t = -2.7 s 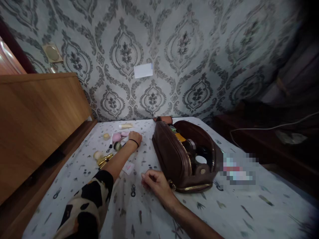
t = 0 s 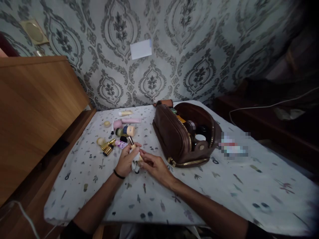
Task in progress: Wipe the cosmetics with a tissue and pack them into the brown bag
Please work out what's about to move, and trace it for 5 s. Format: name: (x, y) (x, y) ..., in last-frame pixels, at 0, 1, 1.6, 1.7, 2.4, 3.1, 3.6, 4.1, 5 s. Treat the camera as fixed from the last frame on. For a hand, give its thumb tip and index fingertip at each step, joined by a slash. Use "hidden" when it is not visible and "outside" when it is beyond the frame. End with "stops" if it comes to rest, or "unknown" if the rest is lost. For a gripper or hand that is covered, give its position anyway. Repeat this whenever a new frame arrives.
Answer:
slim beige cosmetic tube with metallic cap: (135, 150) (145, 143) (139, 151) (142, 145) (146, 157) (242, 94) (202, 89) (186, 97) hidden
white tissue: (135, 163) (126, 151) (126, 151) (131, 155) (151, 137) (175, 116) hidden hidden hidden
left hand: (140, 146)/(140, 146) (128, 142)/(128, 143) (117, 134)/(122, 136) (119, 136)/(124, 138) unknown
right hand: (139, 161)/(136, 160) (155, 150)/(154, 147) (149, 158)/(148, 157) (151, 152)/(152, 152) (144, 163)/(145, 151) (276, 78)/(280, 79) (208, 82)/(206, 78) (187, 93)/(185, 90) unknown

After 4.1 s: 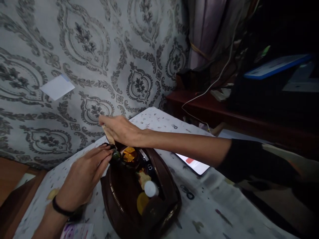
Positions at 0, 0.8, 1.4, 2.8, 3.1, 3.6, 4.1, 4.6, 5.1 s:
peach container with navy cap: (81, 195) (81, 195) (81, 195) (81, 195) (81, 195) (81, 195) (82, 194) (82, 193) outside
white tissue: hidden hidden hidden (95, 170) hidden hidden hidden hidden outside
left hand: (112, 159)/(115, 153) (108, 158)/(115, 154) (108, 159)/(114, 153) (93, 160)/(96, 150) (84, 174)/(89, 166) (99, 200)/(105, 201) (85, 202)/(87, 193) (79, 199)/(83, 185) outside/(86, 235)

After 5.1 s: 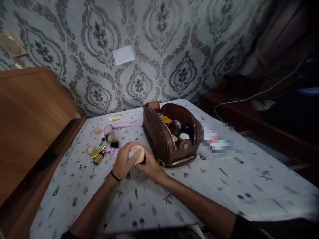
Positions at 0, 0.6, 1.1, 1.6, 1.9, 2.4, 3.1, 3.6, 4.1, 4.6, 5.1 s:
peach container with navy cap: (138, 155) (137, 164) (139, 165) (133, 159) (134, 156) (134, 159) (125, 167) (126, 161) (127, 162) (131, 158) (128, 165)
white tissue: (132, 155) (134, 161) (135, 163) (124, 162) (127, 165) (129, 163) (122, 156) (120, 159) (119, 157) (128, 155) (128, 150)
left hand: (139, 150)/(140, 147) (139, 156)/(138, 155) (136, 155)/(138, 150) (127, 148)/(132, 149) (127, 147)/(135, 149) (129, 149)/(131, 153) (125, 147)/(129, 150) (119, 141)/(128, 147) (117, 143)/(123, 145) (131, 155)/(133, 145) (123, 146)/(132, 146)
right hand: (133, 164)/(134, 147) (135, 167)/(133, 155) (140, 166)/(132, 155) (129, 169)/(131, 151) (130, 164)/(133, 153) (131, 168)/(132, 151) (128, 172)/(128, 155) (130, 162)/(131, 152) (126, 172)/(132, 159) (131, 162)/(131, 160) (128, 169)/(129, 159)

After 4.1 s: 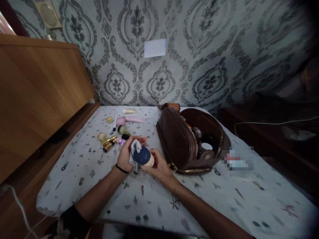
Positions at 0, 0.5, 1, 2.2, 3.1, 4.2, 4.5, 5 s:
peach container with navy cap: (144, 157) (150, 154) (145, 160) (146, 154) (145, 158) (195, 133) (217, 104) (186, 111)
white tissue: (135, 150) (146, 150) (145, 145) (142, 153) (143, 168) (162, 152) (188, 124) hidden
left hand: (134, 135)/(140, 139) (150, 151)/(151, 142) (142, 140)/(149, 143) (151, 151)/(151, 142) (149, 143)/(154, 144) (172, 131)/(174, 131) (188, 119)/(198, 115) (182, 122)/(192, 120)
right hand: (141, 166)/(146, 155) (148, 158)/(145, 156) (144, 164)/(142, 154) (145, 166)/(149, 152) (143, 171)/(148, 147) (207, 145)/(214, 119) (223, 109)/(233, 93) (192, 114)/(189, 104)

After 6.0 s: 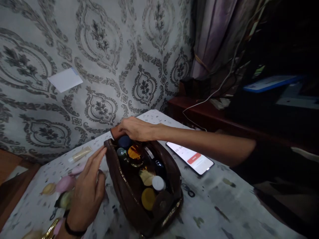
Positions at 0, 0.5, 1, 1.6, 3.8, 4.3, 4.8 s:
white tissue: hidden hidden (98, 226) hidden hidden outside hidden
left hand: (101, 170)/(107, 149) (107, 172)/(110, 150) (97, 193)/(102, 180) outside unknown
right hand: (128, 132)/(123, 137) (131, 129)/(126, 129) (125, 139)/(117, 134) outside outside outside outside

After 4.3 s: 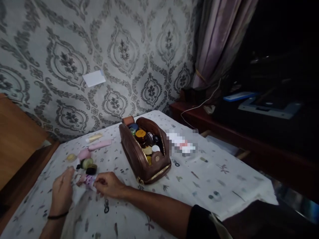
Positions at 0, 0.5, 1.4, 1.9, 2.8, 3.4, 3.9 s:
white tissue: (77, 191) hidden hidden hidden hidden (98, 178) (83, 196)
round pink container: (84, 155) (84, 155) (84, 155) (84, 155) (81, 156) (87, 171) (93, 186)
left hand: (74, 167)/(75, 176) (63, 175)/(65, 171) (57, 172)/(60, 170) (74, 148)/(75, 149) (85, 158)/(79, 156) (105, 175)/(103, 169) (92, 164)/(97, 167)
right hand: (96, 186)/(95, 188) (96, 183)/(96, 186) (98, 181)/(96, 184) (99, 179)/(98, 181) (97, 181)/(100, 163) (93, 192)/(91, 172) (89, 201)/(89, 177)

